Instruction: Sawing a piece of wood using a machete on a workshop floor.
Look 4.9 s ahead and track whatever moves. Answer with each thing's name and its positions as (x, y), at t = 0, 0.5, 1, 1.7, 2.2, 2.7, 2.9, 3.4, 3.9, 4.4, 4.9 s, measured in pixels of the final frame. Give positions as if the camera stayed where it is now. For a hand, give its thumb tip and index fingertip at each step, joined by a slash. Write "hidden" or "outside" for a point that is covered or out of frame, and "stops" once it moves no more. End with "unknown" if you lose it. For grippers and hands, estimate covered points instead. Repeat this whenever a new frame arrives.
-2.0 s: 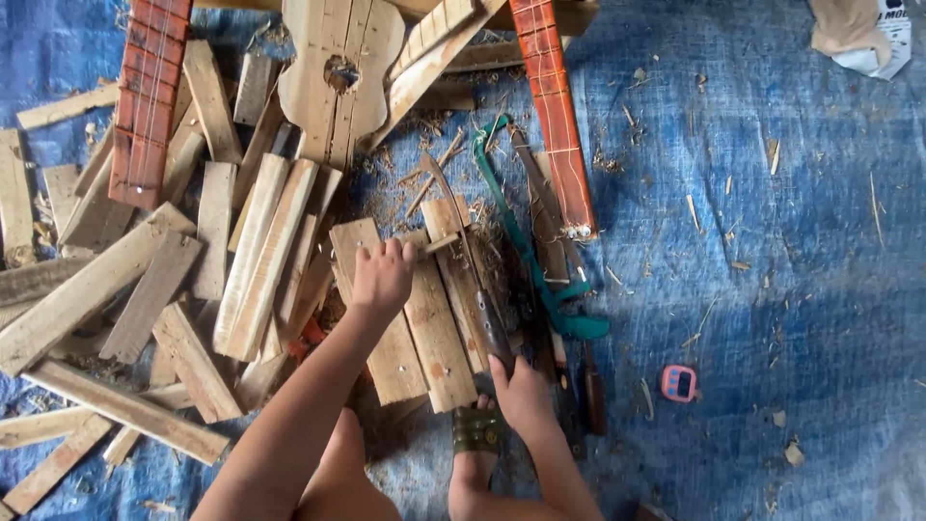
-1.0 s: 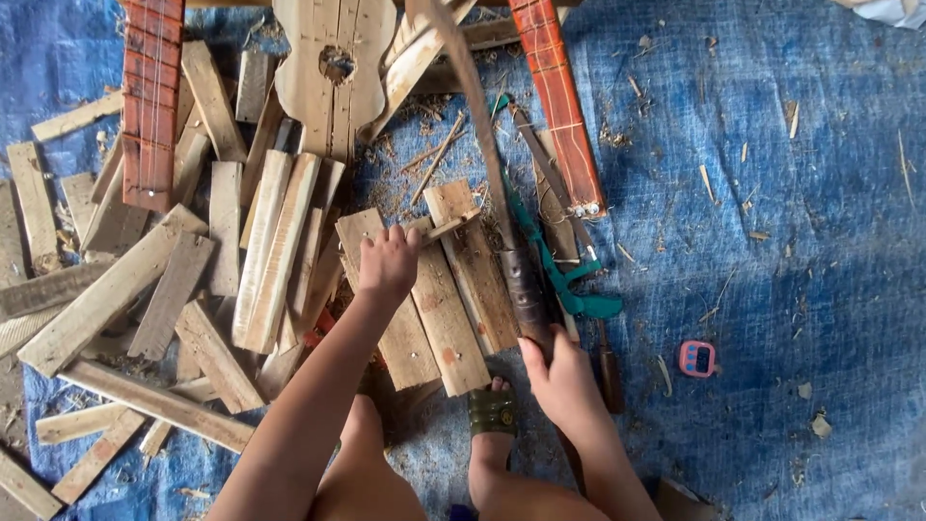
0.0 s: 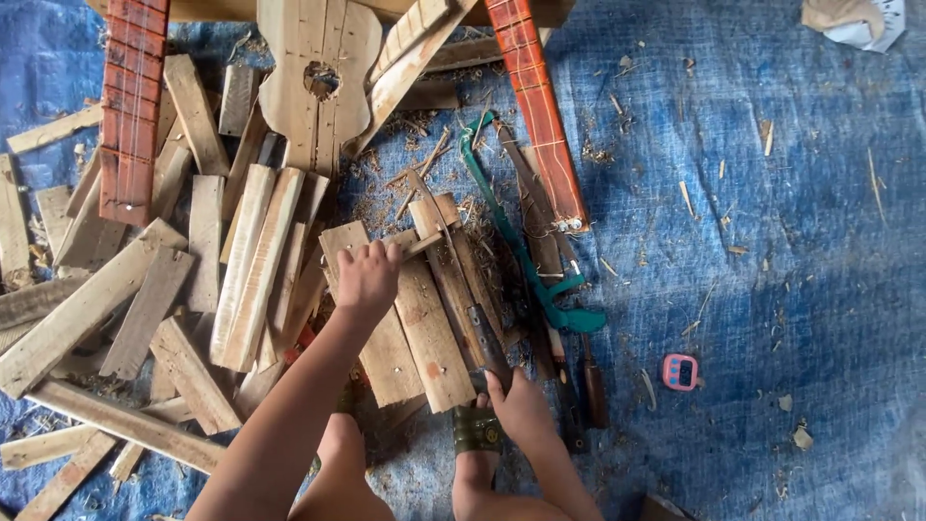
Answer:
long hooked machete: (476, 310) (509, 291) (479, 310) (486, 309) (483, 312) (477, 320) (477, 324) (508, 307) (484, 308) (510, 291) (475, 304)
right hand: (491, 379)/(507, 389) (516, 378)/(521, 376) (492, 382)/(498, 391) (504, 371)/(516, 377) (501, 374)/(512, 391) (492, 381)/(506, 394) (497, 377)/(503, 399) (518, 386)/(518, 392) (500, 369)/(511, 388) (511, 361)/(525, 367) (494, 363)/(505, 391)

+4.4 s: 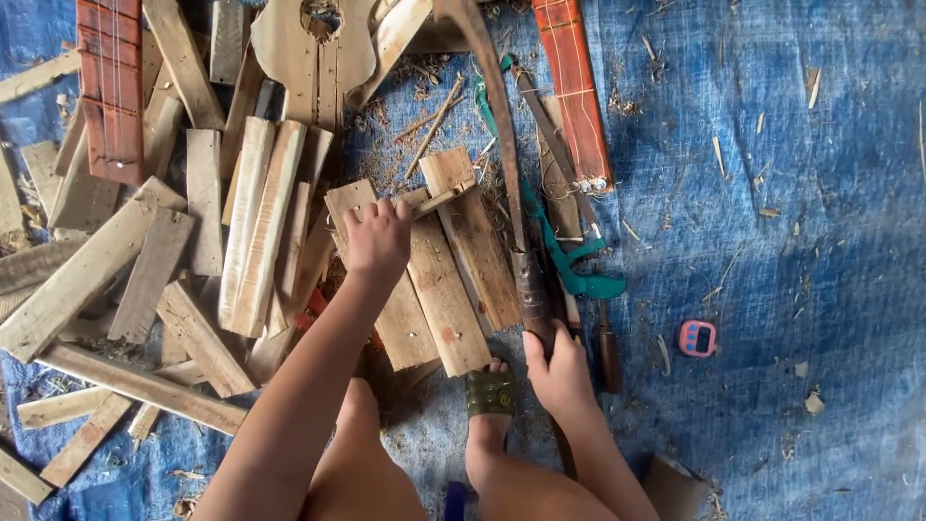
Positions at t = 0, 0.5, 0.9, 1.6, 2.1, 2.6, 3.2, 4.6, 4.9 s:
long hooked machete: (525, 259) (487, 272) (551, 231) (494, 259) (494, 286) (505, 279) (581, 239) (508, 263) (509, 262)
thin wooden stick: (422, 208) (421, 218) (423, 216) (421, 212) (420, 206) (422, 211) (449, 204) stops
left hand: (396, 227)/(397, 222) (397, 232)/(399, 228) (396, 231)/(398, 226) (395, 229)/(398, 223) (396, 227)/(395, 220) (396, 225)/(398, 220) (427, 221)/(423, 217) stops
right hand: (524, 331)/(538, 337) (506, 332)/(516, 360) (547, 324)/(553, 323) (516, 331)/(531, 341) (513, 356)/(523, 369) (518, 346)/(523, 365) (571, 324)/(564, 324) (523, 327)/(527, 351) (526, 327)/(527, 352)

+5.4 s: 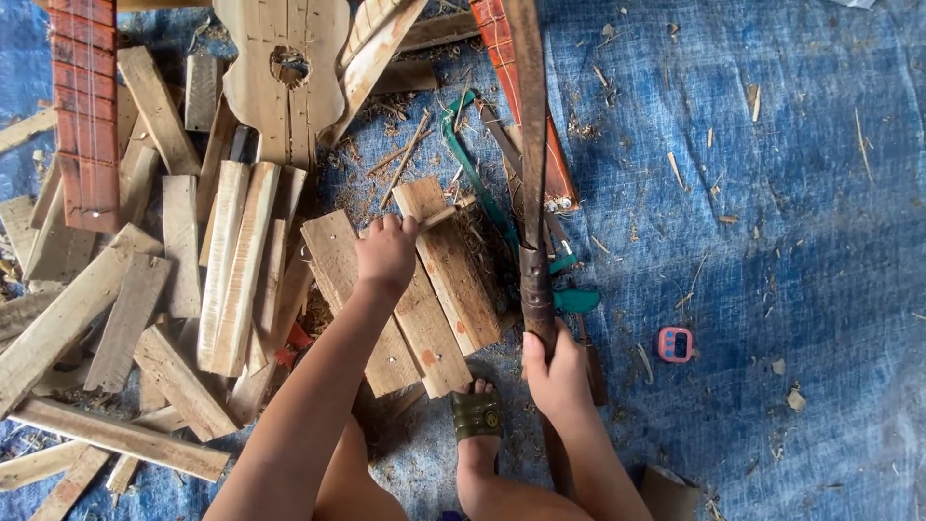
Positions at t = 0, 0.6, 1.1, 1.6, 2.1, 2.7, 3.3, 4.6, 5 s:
long hooked machete: (532, 255) (484, 286) (481, 281) (493, 282) (484, 291) (484, 284) (487, 280) stops
right hand: (525, 334)/(529, 339) (505, 346)/(511, 367) (493, 347)/(512, 347) (502, 348)/(508, 355) (497, 353)/(522, 319) (503, 349)/(505, 364) (501, 349)/(515, 348) (500, 345)/(509, 348) (500, 348)/(507, 363)

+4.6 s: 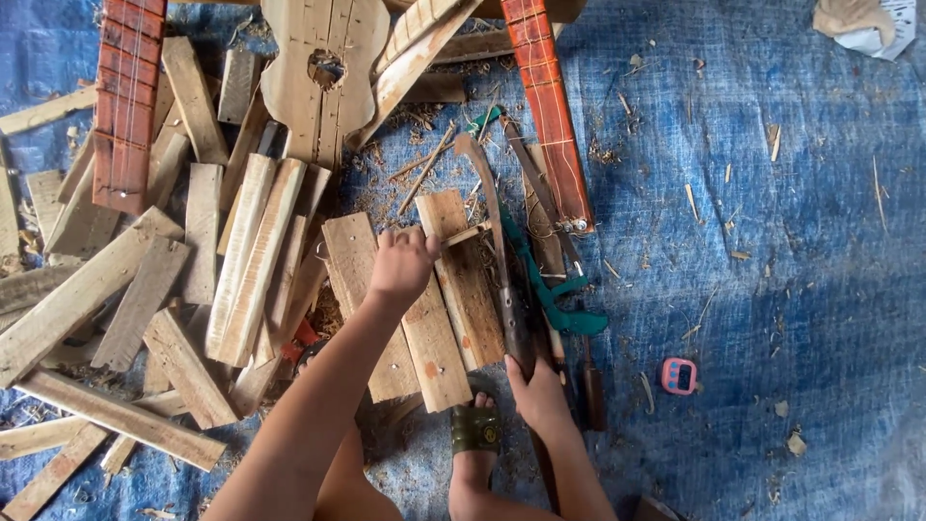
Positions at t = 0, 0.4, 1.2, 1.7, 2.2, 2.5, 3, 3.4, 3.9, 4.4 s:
long hooked machete: (508, 294) (509, 290) (499, 294) (501, 292) (526, 273) (499, 287) (500, 288) (529, 267) (496, 280) (497, 285)
right hand: (513, 363)/(521, 367) (513, 365)/(518, 381) (503, 355)/(511, 372) (506, 357)/(510, 376) (527, 369)/(535, 351) (507, 349)/(517, 365) (509, 352)/(516, 376) (517, 350)/(528, 350) (502, 352)/(511, 373) (505, 352)/(512, 373)

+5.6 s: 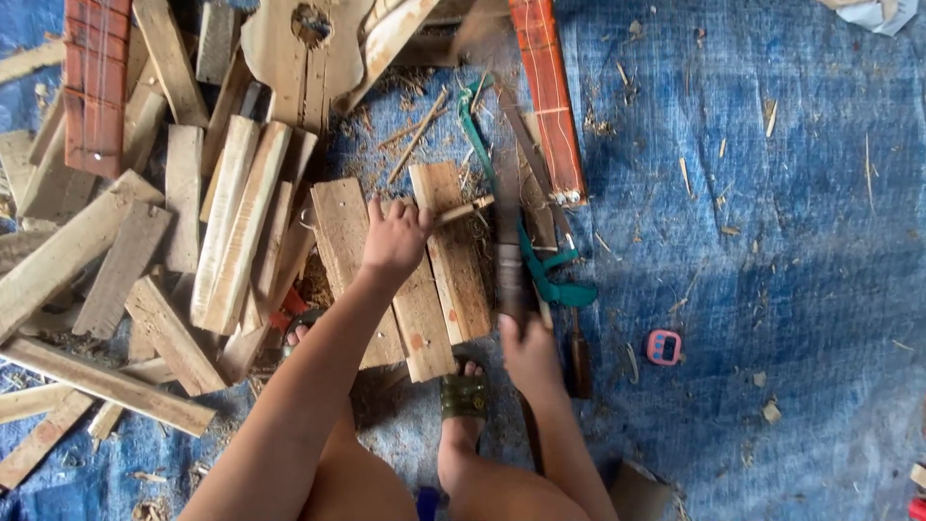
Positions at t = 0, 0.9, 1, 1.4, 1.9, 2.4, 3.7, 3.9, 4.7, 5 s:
long hooked machete: (508, 250) (481, 259) (480, 260) (495, 249) (493, 273) (547, 253) (483, 258) (481, 255) (535, 223) (487, 277)
right hand: (506, 316)/(517, 325) (490, 323)/(490, 353) (489, 322)/(490, 354) (500, 316)/(503, 333) (506, 334)/(507, 350) (524, 321)/(531, 319) (497, 326)/(505, 347) (497, 324)/(506, 344) (506, 308)/(520, 319) (501, 345)/(514, 348)

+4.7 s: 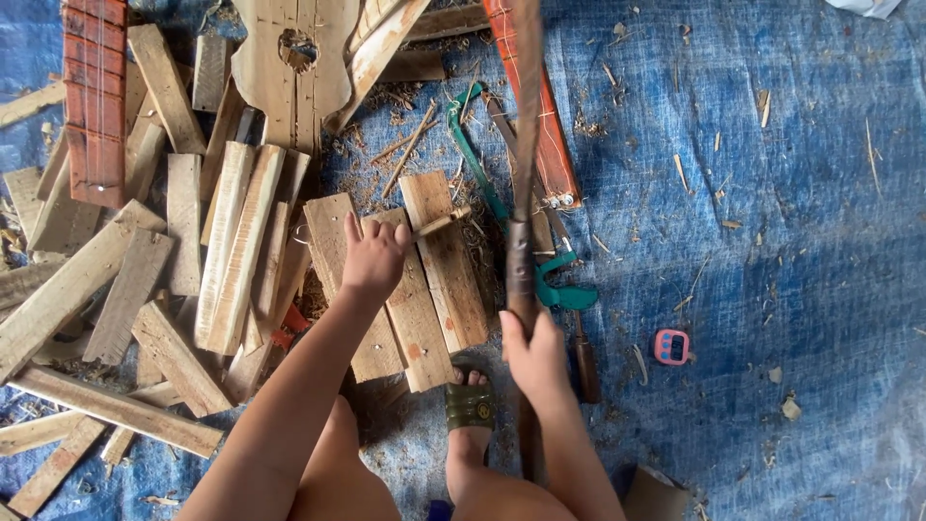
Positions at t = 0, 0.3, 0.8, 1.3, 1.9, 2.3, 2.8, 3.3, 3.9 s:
long hooked machete: (521, 229) (479, 285) (496, 279) (478, 289) (479, 286) (502, 272) (485, 277) stops
right hand: (496, 314)/(512, 325) (495, 352)/(510, 354) (503, 350)/(518, 353) (491, 350)/(503, 367) (487, 357)/(497, 367) (511, 337)/(502, 358) (508, 344)/(511, 367) (499, 335)/(507, 358) (508, 334)/(517, 361)

